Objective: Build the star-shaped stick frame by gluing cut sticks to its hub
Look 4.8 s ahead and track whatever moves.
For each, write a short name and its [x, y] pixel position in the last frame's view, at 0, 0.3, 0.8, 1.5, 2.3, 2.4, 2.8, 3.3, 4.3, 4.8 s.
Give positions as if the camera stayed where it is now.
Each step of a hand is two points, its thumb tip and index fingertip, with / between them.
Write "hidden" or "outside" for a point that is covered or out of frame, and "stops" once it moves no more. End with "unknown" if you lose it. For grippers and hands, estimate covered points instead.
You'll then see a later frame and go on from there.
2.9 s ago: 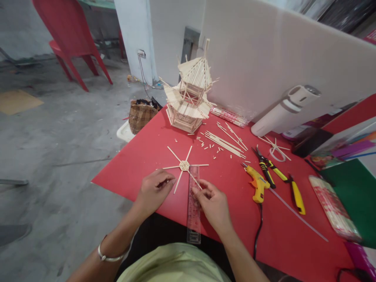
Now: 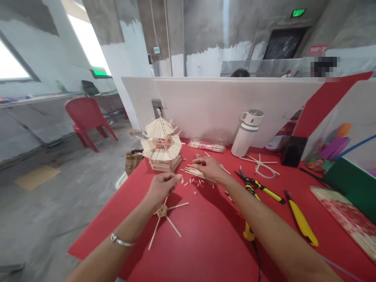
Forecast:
clear plastic ruler: [203, 168] [206, 166] [211, 173] [219, 175] [212, 177] [211, 176] [208, 173] stops
left hand: [183, 176]/[177, 184] [190, 176]/[184, 182] [196, 187]/[189, 189] [204, 186]/[196, 189] [191, 179]/[188, 178] [191, 177]/[188, 178] [191, 177]/[186, 178] [181, 170]/[181, 171] [183, 173]/[184, 175] [185, 171]/[188, 170]
right hand: [194, 166]/[194, 165] [190, 177]/[188, 181] [199, 185]/[196, 189] [207, 185]/[205, 191] [207, 190]/[208, 195] [202, 196]/[206, 202] [210, 187]/[211, 184] [211, 188]/[214, 185] [221, 177]/[222, 174] [215, 182]/[213, 181]

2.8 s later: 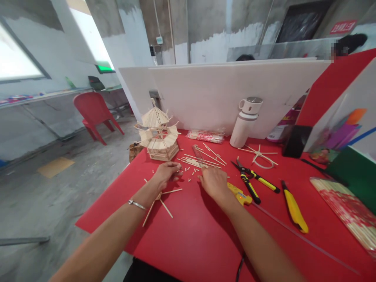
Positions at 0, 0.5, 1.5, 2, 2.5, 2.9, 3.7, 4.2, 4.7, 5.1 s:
clear plastic ruler: [201, 162] [200, 162] [202, 160] [202, 161] [200, 160] [199, 160] [232, 134] [213, 136] [186, 166] [204, 198]
long wooden stick: hidden hidden hidden hidden hidden hidden hidden [192, 132] [178, 175] [195, 194]
left hand: [184, 165]/[180, 167] [176, 159]/[176, 160] [178, 162]/[179, 164] [180, 160]/[183, 160] [182, 161]/[184, 159] [186, 162]/[186, 164] [212, 155]/[213, 157] [196, 128]/[201, 132] [187, 155]/[189, 161] [206, 176]/[207, 176]
right hand: [202, 175]/[204, 173] [204, 176]/[207, 173] [213, 165]/[214, 163] [207, 170]/[206, 169] [207, 169]/[206, 171] [206, 167]/[206, 165] [242, 151]/[239, 153] [218, 154]/[218, 155] [192, 191]/[192, 186] [194, 163]/[193, 166]

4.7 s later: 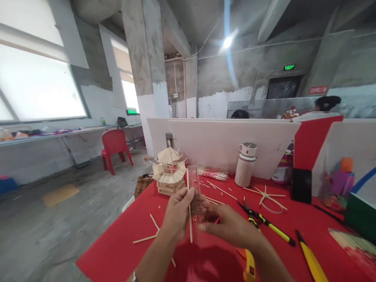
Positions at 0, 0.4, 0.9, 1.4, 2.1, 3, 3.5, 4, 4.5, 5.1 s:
clear plastic ruler: [196, 200] [212, 232] [209, 235] [210, 236] [209, 235] [209, 233] [207, 232] stops
long wooden stick: [190, 206] [204, 227] [201, 229] [201, 229] [201, 228] [200, 226] [199, 225] stops
left hand: [198, 189]/[199, 194] [213, 209]/[214, 211] [210, 210]/[211, 212] [210, 210]/[212, 213] [208, 208]/[211, 210] [205, 208]/[203, 207] stops
right hand: [201, 225]/[201, 220] [203, 197]/[202, 199] [199, 199]/[203, 204] [199, 200]/[203, 205] [198, 200]/[201, 203] [199, 198]/[202, 203] [198, 199]/[201, 203] stops

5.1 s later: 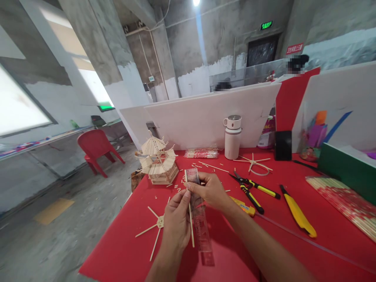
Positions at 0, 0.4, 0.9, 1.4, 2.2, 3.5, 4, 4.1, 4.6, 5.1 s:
left hand: [194, 192]/[191, 190] [194, 193]/[192, 189] [193, 194]/[192, 189] [193, 194]/[192, 190] [194, 196]/[186, 183] [194, 189]/[195, 188] [192, 191]/[192, 189] stops
right hand: [186, 185]/[189, 187] [186, 184]/[189, 188] [186, 183]/[188, 190] [186, 184]/[188, 189] [192, 178]/[190, 181] [192, 173]/[195, 185] [190, 184]/[190, 187] stops

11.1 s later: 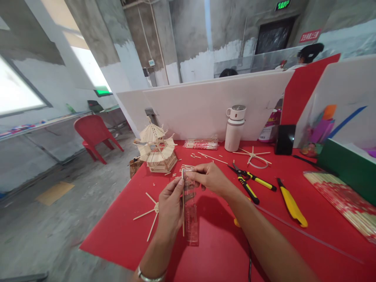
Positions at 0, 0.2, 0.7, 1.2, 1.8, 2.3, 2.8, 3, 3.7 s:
clear plastic ruler: [190, 205] [190, 205] [192, 204] [196, 196] [189, 198] stops
long wooden stick: [183, 203] [183, 203] [180, 202] [175, 207] [165, 210] [149, 208] [127, 230] [130, 229] [136, 226]
yellow and black snips: [245, 178] [245, 178] [245, 178] [245, 178] [243, 180] [199, 201] [112, 247] [113, 248] [121, 249]
left hand: [186, 181]/[185, 177] [186, 181]/[185, 177] [183, 181]/[182, 178] [180, 186]/[180, 184] [170, 188]/[173, 187] [153, 194]/[160, 194] [130, 219]/[137, 226] [132, 221]/[138, 226] [136, 224]/[140, 231]
right hand: [187, 174]/[188, 182] [187, 174]/[189, 182] [189, 171]/[191, 180] [197, 170]/[198, 166] [241, 185]/[253, 181] [216, 190]/[211, 195] [153, 254]/[159, 221] [150, 260]/[159, 219] [158, 261]/[159, 224]

